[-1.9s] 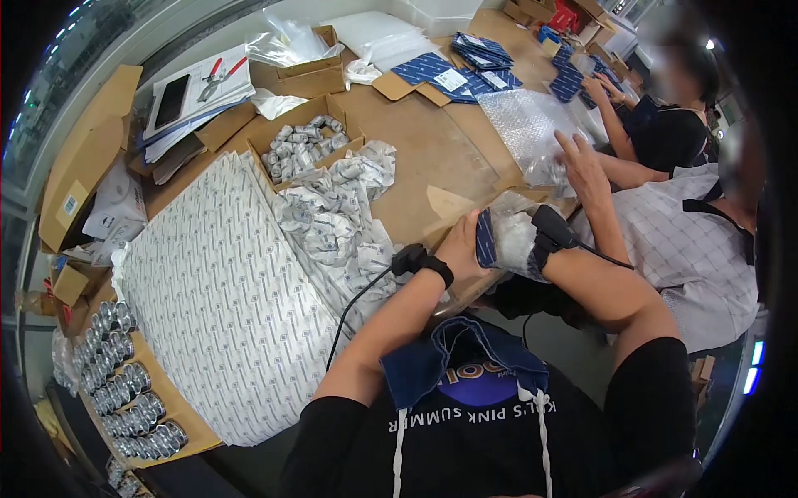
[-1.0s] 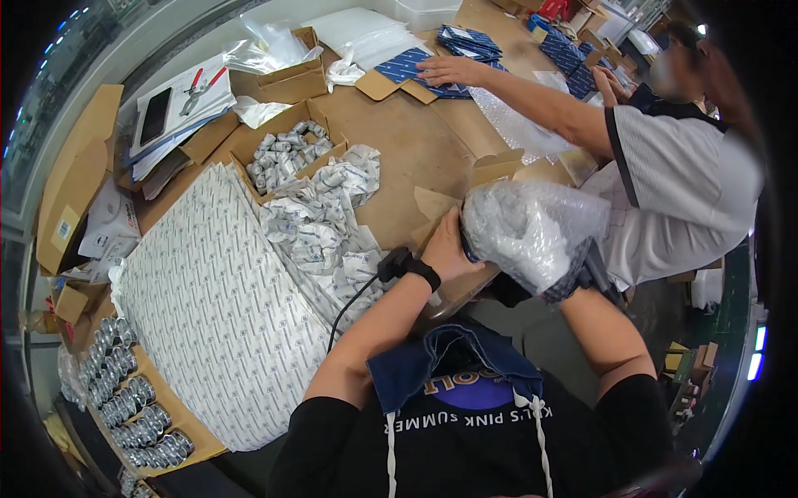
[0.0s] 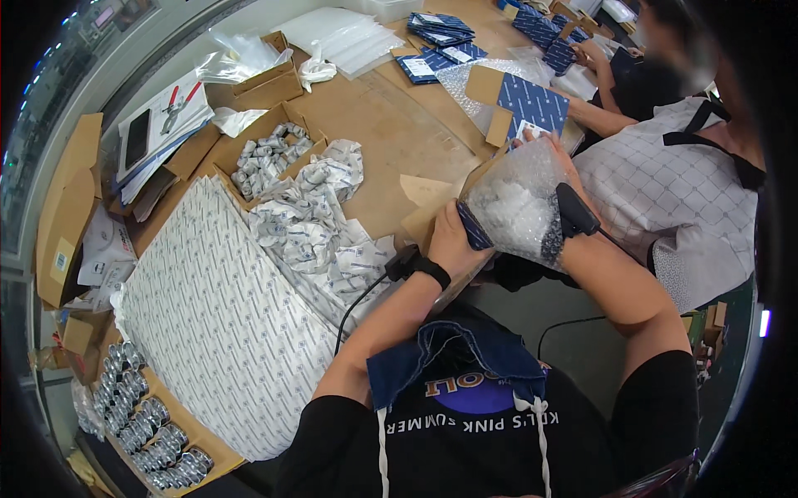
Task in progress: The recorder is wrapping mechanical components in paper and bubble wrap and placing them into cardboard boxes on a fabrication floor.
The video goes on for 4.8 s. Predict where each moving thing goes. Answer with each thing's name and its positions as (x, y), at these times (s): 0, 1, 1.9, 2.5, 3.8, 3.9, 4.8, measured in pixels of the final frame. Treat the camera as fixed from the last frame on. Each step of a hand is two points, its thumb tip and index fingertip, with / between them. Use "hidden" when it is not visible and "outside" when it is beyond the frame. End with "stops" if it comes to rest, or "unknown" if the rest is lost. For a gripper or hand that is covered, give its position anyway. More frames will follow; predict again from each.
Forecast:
blue cardboard box: (481, 218) (469, 208) (576, 158) (557, 181) (500, 157) (511, 122) (486, 134)
bubble-wrapped component: (515, 209) (495, 202) (574, 157) (558, 178) (499, 139) (511, 107) (494, 111)
paper-wrapped component: (358, 264) (358, 264) (358, 264) (358, 264) (358, 264) (358, 264) (396, 259)
left hand: (491, 244)/(455, 197) (487, 245)/(450, 200) (498, 226)/(450, 168) (458, 212)/(446, 169) (505, 269)/(474, 212) (511, 290)/(493, 238) (409, 277)/(362, 252)
right hand: (515, 176)/(514, 157) (476, 225)/(471, 208) (509, 200)/(515, 185) (512, 214)/(505, 186) (483, 156)/(490, 150) (490, 130)/(484, 136) (415, 259)/(408, 251)

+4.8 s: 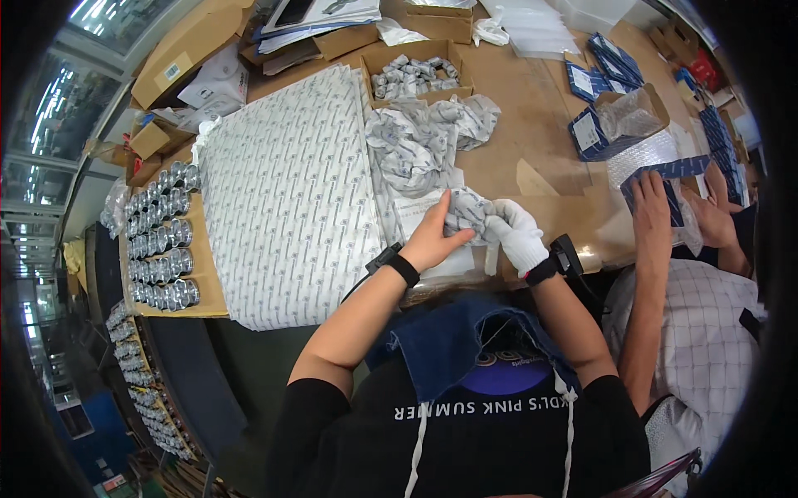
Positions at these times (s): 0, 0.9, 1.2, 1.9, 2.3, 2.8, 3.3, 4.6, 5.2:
paper-wrapped component: (469, 214) (470, 213) (472, 218) (473, 214) (477, 207) (495, 176) (489, 151) (516, 154) (516, 154)
paper-wrapped component: (393, 131) (393, 131) (393, 131) (393, 131) (393, 131) (395, 138) (423, 113) (489, 111) (489, 111)
paper-wrapped component: (411, 168) (411, 168) (411, 168) (411, 168) (411, 168) (424, 171) (456, 132) (565, 147) (565, 147)
paper-wrapped component: (436, 129) (436, 129) (436, 129) (436, 129) (436, 129) (438, 132) (469, 107) (528, 104) (528, 104)
blue cardboard box: hidden hidden hidden hidden (587, 80) (587, 80) (587, 80) (602, 81) (385, 73)
left hand: (470, 234)/(443, 189) (476, 234)/(456, 189) (468, 214)/(462, 198) (463, 200)/(460, 182) (482, 217)/(475, 190) (417, 157)/(390, 119) (465, 138)/(435, 97) (385, 211)/(377, 198) (445, 128)/(422, 96)
right hand: (485, 223)/(483, 214) (470, 214)/(479, 192) (475, 215)/(481, 192) (488, 213)/(494, 180) (480, 219)/(479, 178) (488, 197)/(493, 132) (506, 148)/(500, 99) (587, 77)/(594, 83) (477, 141)/(451, 98)

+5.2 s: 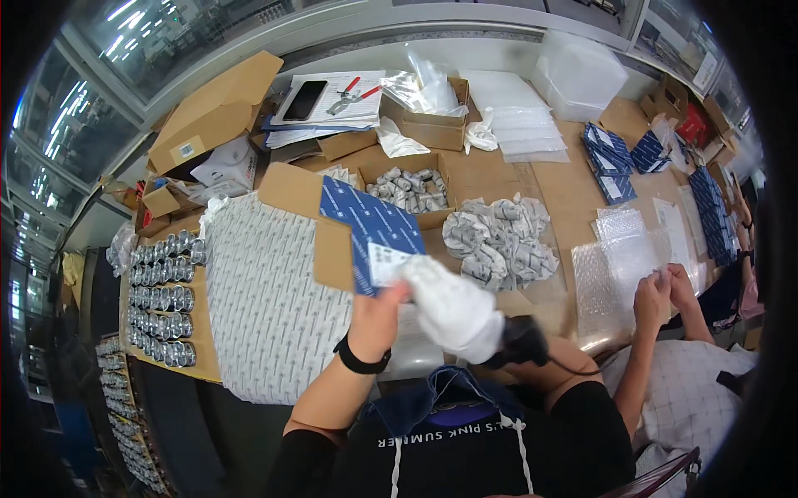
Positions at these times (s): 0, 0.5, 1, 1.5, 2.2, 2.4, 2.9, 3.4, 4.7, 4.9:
paper-wrapped component: (484, 266) (484, 266) (484, 266) (484, 266) (484, 266) (484, 266) (484, 266) (484, 266) (491, 301) (478, 317)
blue cardboard box: (364, 234) (394, 300) (379, 270) (400, 249) (401, 263) (401, 268) (402, 287) stops
bubble wrap bag: (514, 112) (514, 112) (514, 112) (493, 100) (370, 165) (310, 221) (323, 336) (322, 323) (390, 331) (392, 330)
left hand: (405, 285)/(392, 253) (380, 341)/(366, 294) (380, 299)/(331, 247) (401, 278)/(363, 234) (405, 342)/(359, 293) (376, 335)/(340, 313) (343, 364)/(350, 352) (338, 360)/(334, 353) (422, 343)/(426, 316) (426, 347)/(432, 322)
right hand: (427, 298)/(409, 268) (404, 302)/(431, 234) (447, 234)/(455, 178) (469, 107)/(477, 93) (462, 204)/(429, 188) (390, 305)/(370, 281) (332, 378)/(332, 350) (352, 373)/(355, 350) (473, 320)/(493, 279) (478, 338)/(490, 300)

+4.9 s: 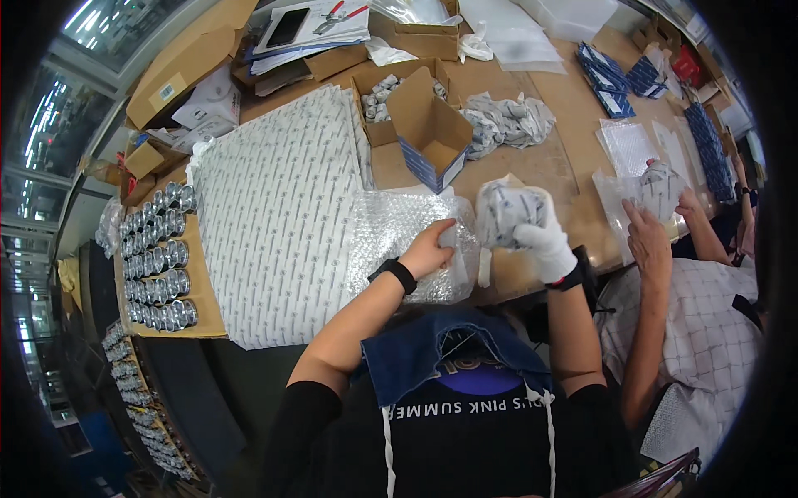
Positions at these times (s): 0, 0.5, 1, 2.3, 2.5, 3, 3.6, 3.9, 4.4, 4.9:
paper-wrapped component: (506, 214) (448, 252) (459, 221) (494, 208) (459, 205) (456, 203) (462, 194) (455, 206) (449, 205) hidden
blue cardboard box: (433, 139) (433, 139) (433, 139) (456, 219) (443, 206) (439, 200) (440, 193) (442, 198) (444, 195) (526, 189)
bubble wrap bag: (409, 244) (407, 229) (472, 232) (525, 225) (493, 212) (482, 207) (479, 200) (464, 200) (457, 191) (534, 171)
left hand: (450, 256)/(453, 228) (438, 257)/(453, 220) (495, 323)/(535, 283) (454, 190)/(465, 167) (437, 197)/(456, 177) (422, 190)/(436, 169) (425, 188)/(433, 166) (439, 190)/(444, 165) (440, 199)/(433, 171) (397, 204)/(393, 182)
right hand: (512, 231)/(519, 193) (439, 277)/(450, 232) (451, 266)/(456, 222) (482, 220)/(490, 184) (469, 220)/(461, 189) (454, 206)/(450, 194) (537, 195)/(533, 149) (465, 230)/(489, 176) (466, 202)/(493, 162) (559, 175)/(566, 170)

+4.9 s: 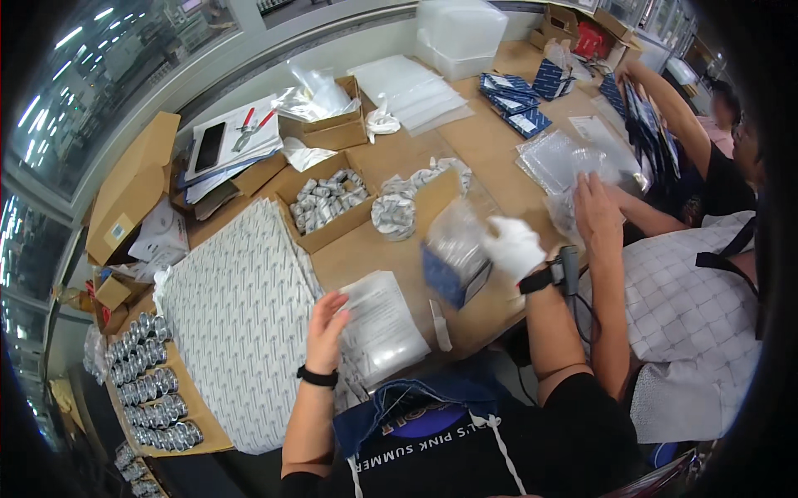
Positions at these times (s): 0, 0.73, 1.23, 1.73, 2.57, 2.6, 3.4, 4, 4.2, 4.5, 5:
blue cardboard box: (454, 258) (559, 128) (546, 121) (546, 121) (546, 121) (546, 121) hidden hidden hidden hidden hidden
bubble wrap bag: (458, 237) (563, 119) (566, 114) hidden hidden hidden hidden hidden hidden hidden hidden
blue cardboard box: hidden hidden (476, 87) (458, 109) (419, 137) (419, 135) (364, 291) (353, 302) (334, 271) (345, 258) (346, 265)
left hand: (344, 313)/(335, 292) (320, 330)/(311, 316) (342, 322)/(332, 307) (359, 324)/(350, 308) (352, 342)/(343, 328) (352, 342)/(343, 327) (344, 346)/(338, 326) (339, 323)/(311, 286) (345, 300)/(297, 274) (351, 299)/(300, 276) (358, 328)/(330, 309)
right hand: (481, 233)/(488, 222) (567, 134)/(575, 133) (507, 117)/(506, 123) (468, 112)/(475, 119) (443, 139)/(450, 137) (442, 135)/(449, 134) (364, 318)/(382, 239) (382, 327)/(373, 253) (415, 190)/(417, 159) (463, 139)/(469, 131) (396, 72)/(398, 63)

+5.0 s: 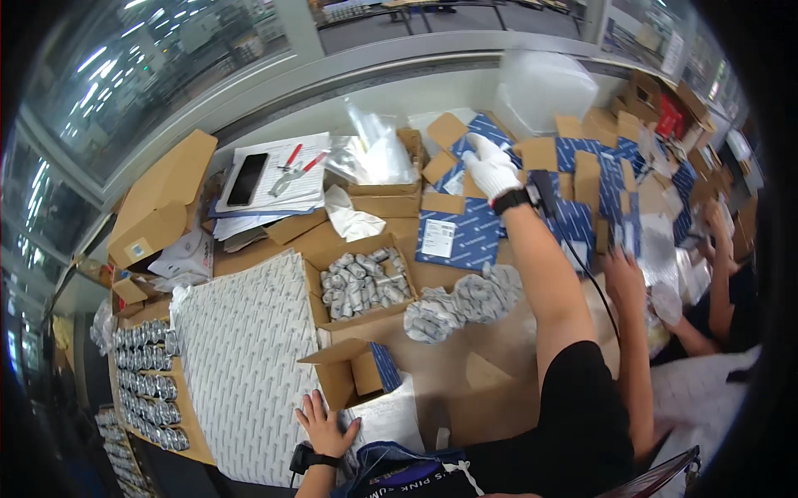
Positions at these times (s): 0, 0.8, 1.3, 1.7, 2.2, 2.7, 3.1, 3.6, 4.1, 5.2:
paper-wrapped component: (430, 319) (430, 319) (430, 319) (430, 319) (430, 319) (436, 324) (436, 330) (449, 362) (405, 419) (462, 422)
flat blue cardboard box: (471, 156) (490, 170) hidden hidden hidden hidden hidden hidden hidden hidden
bubble wrap bag: hidden (435, 108) (225, 366) (246, 480) (294, 470) (285, 467) (294, 454) (304, 451) (330, 464) outside
left hand: (357, 424)/(334, 399) (354, 420)/(334, 399) (321, 464)/(270, 451) (281, 473)/(275, 471) (276, 463)/(273, 465) (312, 466)/(308, 460) (326, 460)/(316, 448) (340, 445)/(339, 431) (358, 444)/(368, 438) (339, 487)/(304, 465)
right hand: (464, 154)/(469, 141) (455, 111)/(460, 117) (346, 320)/(339, 313) (303, 479)/(295, 447) (337, 460)/(341, 450) (416, 391)/(431, 340) (413, 367)/(420, 322) (425, 412)/(442, 384) (385, 466)/(398, 431) outside/(430, 464)

